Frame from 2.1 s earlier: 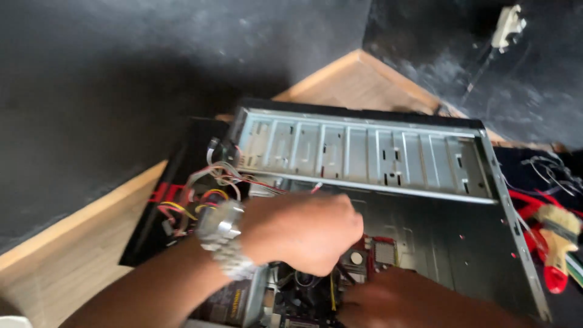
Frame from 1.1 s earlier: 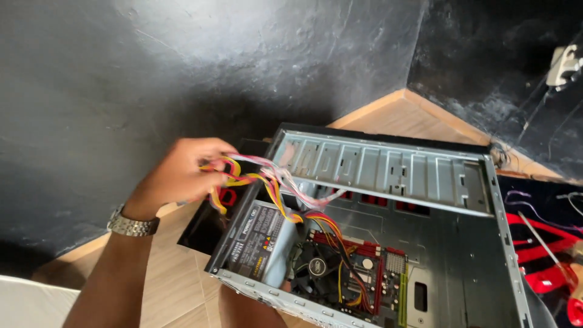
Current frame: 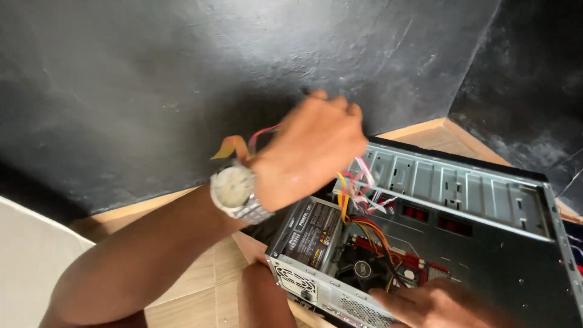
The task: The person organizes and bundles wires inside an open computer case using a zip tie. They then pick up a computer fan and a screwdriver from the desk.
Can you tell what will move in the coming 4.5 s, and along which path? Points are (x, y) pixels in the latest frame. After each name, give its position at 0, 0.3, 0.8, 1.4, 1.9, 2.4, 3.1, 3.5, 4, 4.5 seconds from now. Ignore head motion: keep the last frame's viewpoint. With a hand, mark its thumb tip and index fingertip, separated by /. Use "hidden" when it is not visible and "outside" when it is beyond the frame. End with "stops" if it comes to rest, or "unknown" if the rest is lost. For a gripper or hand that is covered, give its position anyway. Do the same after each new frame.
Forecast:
red, yellow and black power cable bundle: (343, 187) (404, 208) (446, 206) (435, 211) (390, 128) (434, 113) (430, 199) (468, 177) (472, 188) (411, 172)
pink, white and green front-panel cables: (364, 178) (402, 229) (509, 199) (493, 210) (494, 221) (466, 265) (453, 263) stops
left hand: (333, 143)/(336, 149) (420, 186)/(422, 180) (454, 193)/(467, 160) (423, 203)/(429, 201) (361, 102)/(379, 99) (433, 43)/(445, 57) (484, 122)/(461, 126) (495, 207)/(503, 117) (453, 200)/(489, 156) (450, 170)/(450, 183)
right hand: (398, 325)/(372, 301) (416, 229)/(442, 198) (477, 204)/(470, 193) (465, 220)/(465, 211) (467, 215)/(475, 212) (478, 290)/(475, 275) (446, 193)/(422, 190) (467, 195)/(467, 184) (496, 189)/(492, 178) (464, 212)/(476, 172)

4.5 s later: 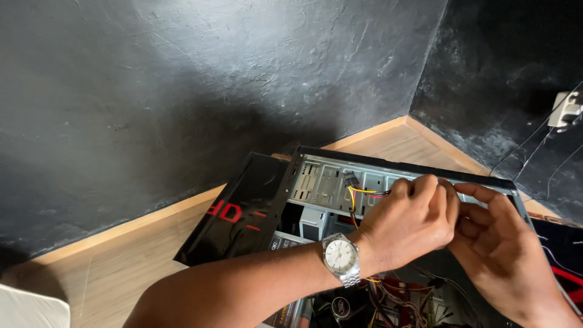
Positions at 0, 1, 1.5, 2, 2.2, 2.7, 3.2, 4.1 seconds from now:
red, yellow and black power cable bundle: (387, 196) (420, 183) (426, 186) (435, 205) (437, 212) (410, 207) (404, 241) (391, 221)
left hand: (430, 195)/(431, 209) (458, 184)/(459, 193) (446, 177)/(466, 162) (427, 198)/(460, 194) (458, 217)/(474, 210) (463, 206)/(413, 225) (431, 242)/(433, 256) (416, 235)/(420, 217)
right hand: (447, 238)/(455, 192) (467, 220)/(483, 189) (425, 229)/(431, 192) (456, 220)/(461, 198) (457, 217)/(473, 188) (389, 297)/(382, 284) (421, 254)/(416, 247) (413, 248)/(411, 254)

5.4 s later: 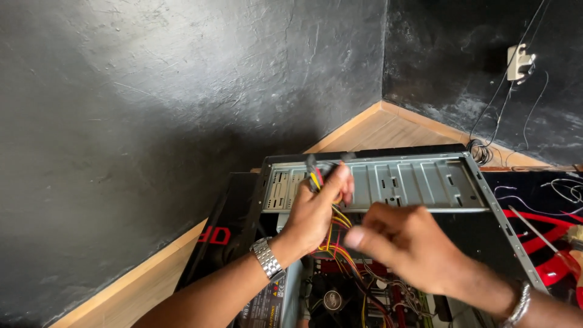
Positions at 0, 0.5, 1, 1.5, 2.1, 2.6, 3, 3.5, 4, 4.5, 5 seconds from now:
red, yellow and black power cable bundle: (328, 199) (323, 205) (348, 216) (348, 211) (331, 211) (345, 246) (340, 247) (344, 257) (349, 244) (344, 251) (333, 257)
left hand: (346, 173)/(347, 194) (336, 166)/(330, 186) (379, 246)/(354, 232) (371, 205)/(376, 220) (349, 203)/(341, 200) (336, 253)/(344, 226) (325, 250)/(341, 224) (333, 261)/(334, 244) (340, 264)/(335, 246) (338, 265)/(323, 263) (329, 265)/(338, 223)
right hand: (351, 239)/(362, 240) (349, 239)/(350, 243) (371, 227)/(380, 201) (377, 211)/(376, 214) (332, 242)/(334, 237) (341, 258)/(337, 255) (346, 248)/(335, 230) (352, 262)/(342, 250) (335, 259)/(341, 234) (337, 268)/(343, 236) (334, 260)/(343, 254)

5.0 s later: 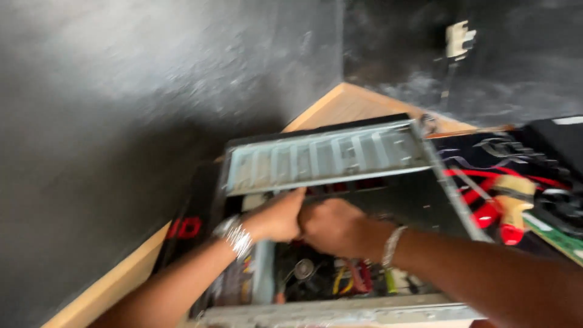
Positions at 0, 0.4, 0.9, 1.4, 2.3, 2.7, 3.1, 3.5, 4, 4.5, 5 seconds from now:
black wire tie: (528, 153) (528, 153) (525, 146) (503, 135) (306, 245) (299, 233) (303, 231) (301, 207) (295, 203) (306, 217) (315, 206)
thin purple wire: (460, 162) (460, 162) (460, 162) (446, 172) (402, 201) (404, 199) (422, 204) (425, 205) (429, 207) (426, 210) (453, 200)
left hand: (297, 236)/(302, 196) (305, 232)/(294, 239) (301, 231)/(290, 228) (300, 232)/(289, 232) (300, 241)/(301, 214) (300, 237)/(292, 241) (286, 233)/(294, 222) (290, 229)/(298, 223) (289, 220)/(295, 222) (299, 226)/(297, 227) (288, 222)/(298, 202)
right hand: (302, 231)/(309, 225) (322, 226)/(337, 228) (454, 157)/(450, 151) (464, 106)/(458, 110) (302, 266)/(306, 261) (298, 257)/(309, 249) (312, 261)/(302, 243) (312, 207)/(312, 223) (296, 209)/(302, 209) (322, 247)/(319, 236) (331, 219)/(323, 212)

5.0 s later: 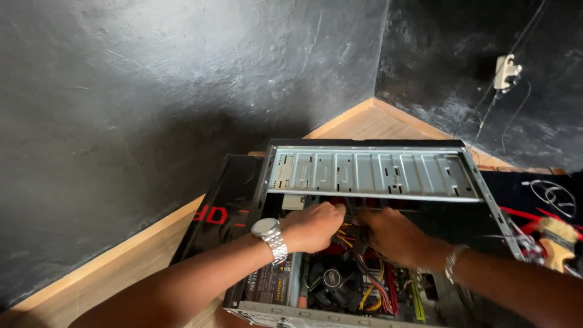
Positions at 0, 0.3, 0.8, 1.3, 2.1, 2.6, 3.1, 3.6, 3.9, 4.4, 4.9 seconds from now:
black wire tie: (353, 217) (359, 225) hidden hidden hidden hidden hidden (328, 267) (327, 262) (328, 248) (340, 209)
thin purple wire: (506, 237) (508, 232) (506, 211) (504, 186) (430, 209) (430, 209) (430, 209) (430, 209) (430, 209) hidden hidden
left hand: (327, 229)/(338, 210) (332, 229)/(340, 216) (326, 229)/(335, 233) (318, 229)/(323, 240) (325, 233)/(326, 238) (329, 247)/(328, 246) (323, 241)/(336, 239) (325, 252)/(309, 250) (325, 249)/(313, 252) (329, 252)/(322, 250) (325, 244)/(317, 248)
right hand: (368, 233)/(359, 224) (363, 246)/(359, 250) (406, 253)/(424, 261) (525, 183)/(513, 180) outside unknown

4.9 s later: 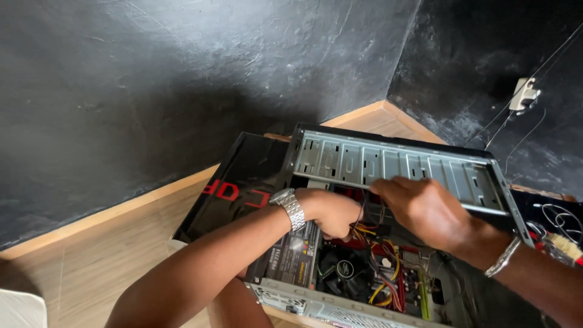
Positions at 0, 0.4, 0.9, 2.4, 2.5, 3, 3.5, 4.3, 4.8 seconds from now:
black wire tie: (363, 200) (365, 215) (366, 220) (366, 198) (371, 194) (370, 203) (363, 206) (366, 213) (365, 207)
left hand: (342, 233)/(333, 236) (345, 239)/(337, 233) (344, 222)/(354, 215) (354, 235)/(366, 217) (352, 236)/(366, 207) (351, 234)/(359, 211) (344, 220)/(348, 220) (342, 219)/(358, 229) (361, 205)/(371, 207)
right hand: (390, 200)/(373, 194) (368, 225)/(366, 232) (363, 238)/(358, 227) (383, 205)/(365, 195) (379, 196)/(372, 190) (380, 194)/(374, 195) (382, 194)/(376, 193) (357, 220)/(355, 230) (354, 234)/(353, 220)

